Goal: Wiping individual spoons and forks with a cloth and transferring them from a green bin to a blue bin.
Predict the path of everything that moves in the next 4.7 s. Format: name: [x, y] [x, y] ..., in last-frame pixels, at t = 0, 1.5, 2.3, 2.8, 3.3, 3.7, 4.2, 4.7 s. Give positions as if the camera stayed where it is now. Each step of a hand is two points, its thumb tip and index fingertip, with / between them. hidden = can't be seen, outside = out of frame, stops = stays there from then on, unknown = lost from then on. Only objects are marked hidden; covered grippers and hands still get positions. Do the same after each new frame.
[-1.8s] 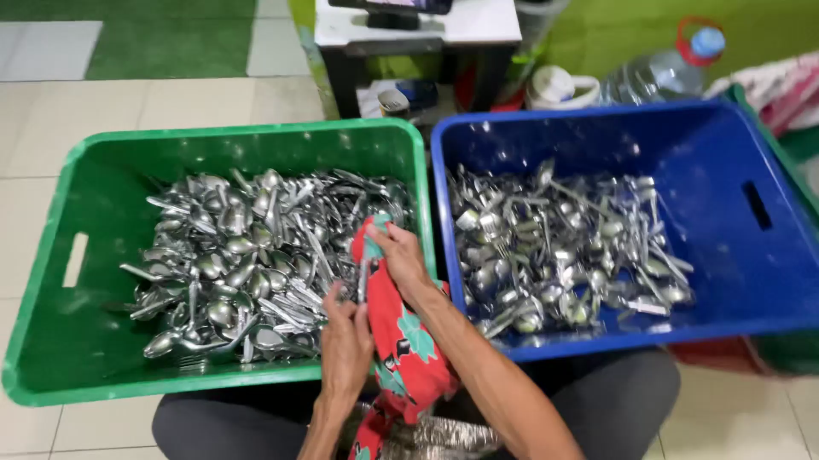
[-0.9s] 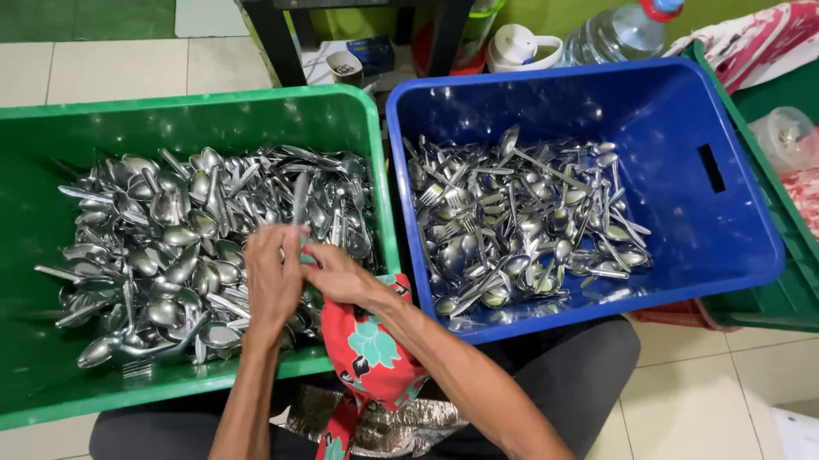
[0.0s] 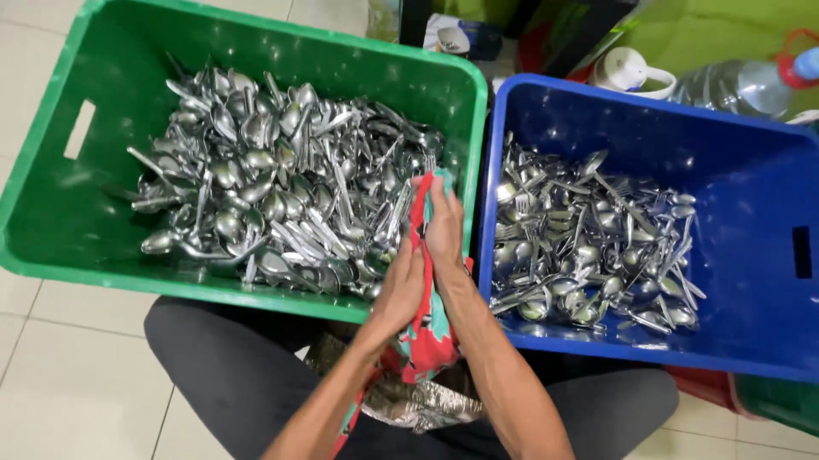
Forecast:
red and teal floral cloth: [427, 313] [416, 311] [416, 311] [431, 310] [434, 311] [435, 298] [448, 390] [434, 302]
steel spoon: hidden hidden [342, 199] [362, 162] [385, 111] [362, 220] [270, 135] [380, 144]
left hand: [422, 248]/[413, 237] [297, 221]/[286, 218] [385, 227]/[363, 222] [409, 223]/[372, 219] [424, 187]/[391, 200] [426, 242]/[398, 256] [338, 314]/[266, 323] [442, 255]/[390, 250]
right hand: [439, 177]/[410, 179] [403, 208]/[405, 237] [404, 206]/[380, 198] [439, 200]/[436, 192] [421, 230]/[419, 204] [448, 232]/[452, 214] [549, 446]/[549, 267] [482, 217]/[463, 208]

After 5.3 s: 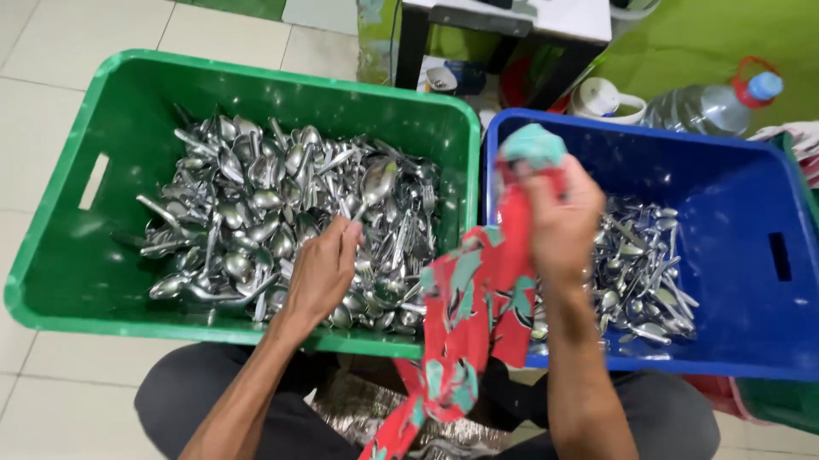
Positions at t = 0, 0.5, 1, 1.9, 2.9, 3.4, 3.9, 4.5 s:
red and teal floral cloth: [476, 296] [441, 311] [442, 316] [440, 317] [442, 320] [433, 320] stops
steel spoon: [367, 201] [362, 237] [366, 242] [361, 240] [365, 240] [297, 179] [310, 184] [320, 235]
left hand: [356, 234]/[358, 251] [356, 248]/[367, 265] [352, 248]/[363, 267] [352, 253]/[357, 264] [373, 217]/[362, 206] [277, 195]/[290, 189] [310, 197]/[319, 208] [296, 209]/[324, 206]
right hand: [510, 165]/[514, 165] [365, 220]/[367, 217] [369, 224]/[370, 219] [364, 218]/[363, 216] [364, 235]/[369, 240] [361, 259]/[366, 271] [348, 253]/[345, 246] [340, 269]/[353, 272]

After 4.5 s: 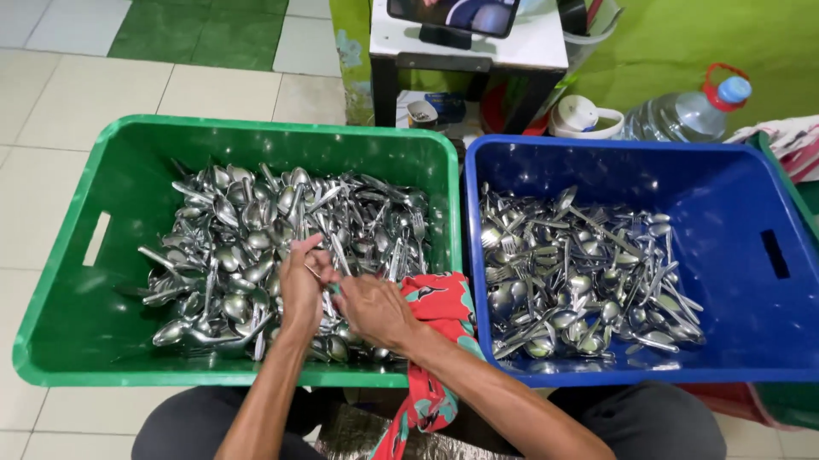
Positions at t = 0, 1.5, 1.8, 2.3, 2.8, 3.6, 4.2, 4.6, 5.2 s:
red and teal floral cloth: [435, 342] [436, 354] [430, 354] [426, 362] [426, 357] [432, 342] [428, 345] [425, 337] [432, 344]
steel spoon: [317, 268] [379, 305] [283, 250] hidden hidden hidden hidden hidden hidden
steel spoon: hidden hidden hidden hidden hidden [342, 249] [351, 263] [333, 257] [345, 269]
left hand: [293, 245]/[320, 239] [363, 253]/[362, 281] [242, 234]/[265, 241] [353, 253]/[351, 252] [328, 291]/[335, 283] [320, 284]/[338, 289] [333, 283]/[348, 297] [321, 287]/[332, 288] [344, 292]/[342, 297]
right hand: [338, 300]/[351, 302] [344, 275]/[354, 291] [353, 284]/[366, 310] [355, 301]/[370, 309] [358, 298]/[370, 303] [388, 219]/[379, 207] [360, 244]/[362, 240] [383, 216]/[376, 212] [350, 255]/[358, 262]

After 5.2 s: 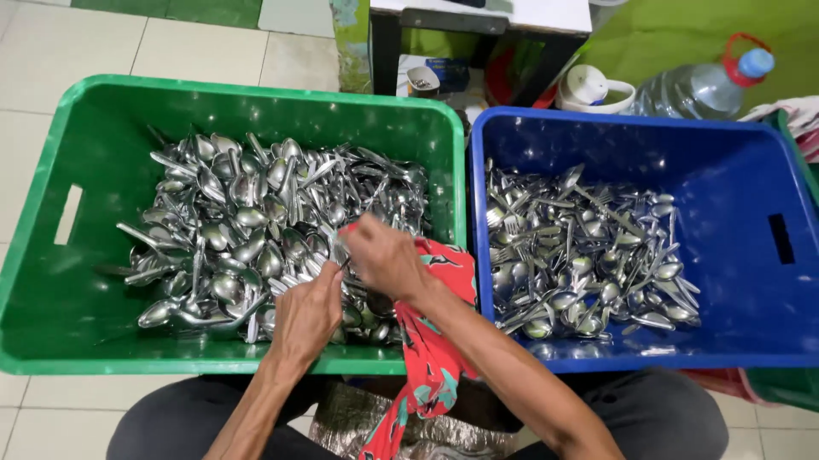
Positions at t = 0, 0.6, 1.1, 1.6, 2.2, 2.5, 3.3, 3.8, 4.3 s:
steel spoon: [342, 256] [353, 229] [359, 228] [366, 248] [330, 251] [348, 257] [294, 235] [354, 233] [354, 253]
left hand: [341, 280]/[338, 285] [345, 262]/[362, 267] [364, 270]/[373, 291] [369, 255]/[322, 222] [318, 222]/[333, 238] [340, 236]/[356, 241] [292, 231]/[330, 236] [337, 264]/[355, 259] [341, 269]/[358, 268]
right hand: [347, 242]/[356, 249] [382, 224]/[377, 225] [371, 241]/[371, 232] [385, 222]/[368, 240] [330, 270]/[347, 273] [336, 262]/[339, 278] [345, 275]/[347, 289] [352, 249]/[350, 245] [363, 226]/[364, 229]

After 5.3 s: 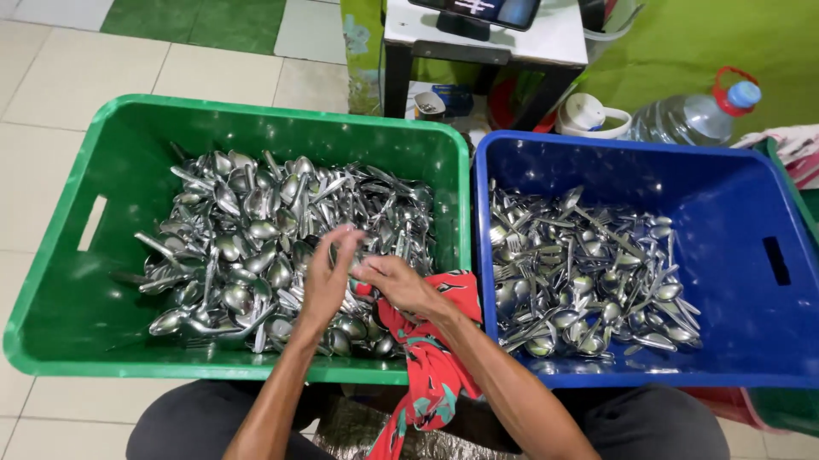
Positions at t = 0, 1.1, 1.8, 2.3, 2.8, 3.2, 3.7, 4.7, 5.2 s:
red and teal floral cloth: [431, 351] [428, 341] [461, 401] [444, 441] outside [393, 397] [475, 432] [470, 316] [461, 327]
left hand: [351, 239]/[361, 234] [400, 202]/[385, 164] outside/[427, 392] [233, 356]/[225, 350] outside [239, 260]/[217, 231] outside/[502, 449] [450, 363]/[431, 369] [339, 273]/[343, 272]
right hand: [358, 271]/[368, 288] [379, 252]/[375, 244] [596, 347]/[553, 333] outside outside outside/[551, 427] [550, 370]/[511, 325] [473, 197]/[461, 193] [414, 215]/[421, 203]

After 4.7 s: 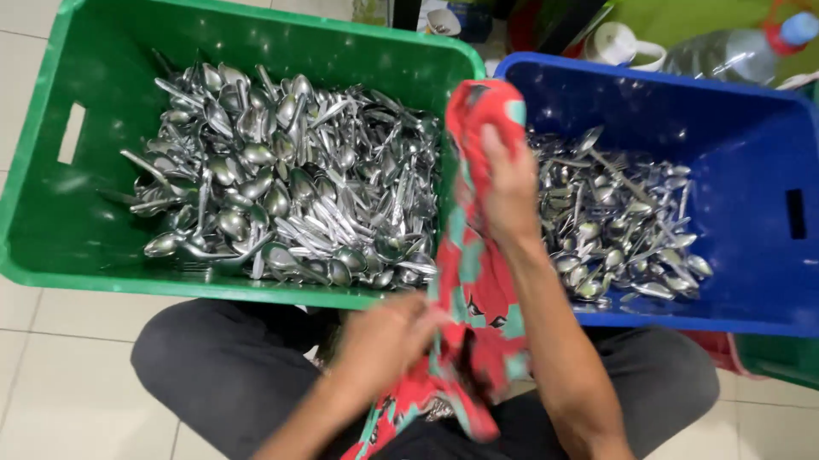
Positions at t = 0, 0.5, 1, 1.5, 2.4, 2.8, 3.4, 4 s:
red and teal floral cloth: [471, 268] [460, 278] [463, 268] [454, 282] [451, 287] [454, 285] [456, 284] [451, 291]
steel spoon: hidden hidden hidden [319, 154] [348, 187] [360, 182] [348, 173] [354, 183]
left hand: [446, 315]/[426, 318] [334, 214]/[338, 212] [304, 211]/[309, 205] [306, 199]/[315, 200] [336, 211]/[351, 217] [339, 216]/[354, 219] [318, 209]/[337, 216] [327, 210]/[339, 223]
right hand: [487, 134]/[474, 129] [417, 153]/[425, 139] [428, 131]/[430, 129] [399, 140]/[393, 138] [363, 178]/[367, 176] [381, 163]/[384, 159] [413, 140]/[410, 122] [375, 159]/[364, 151]

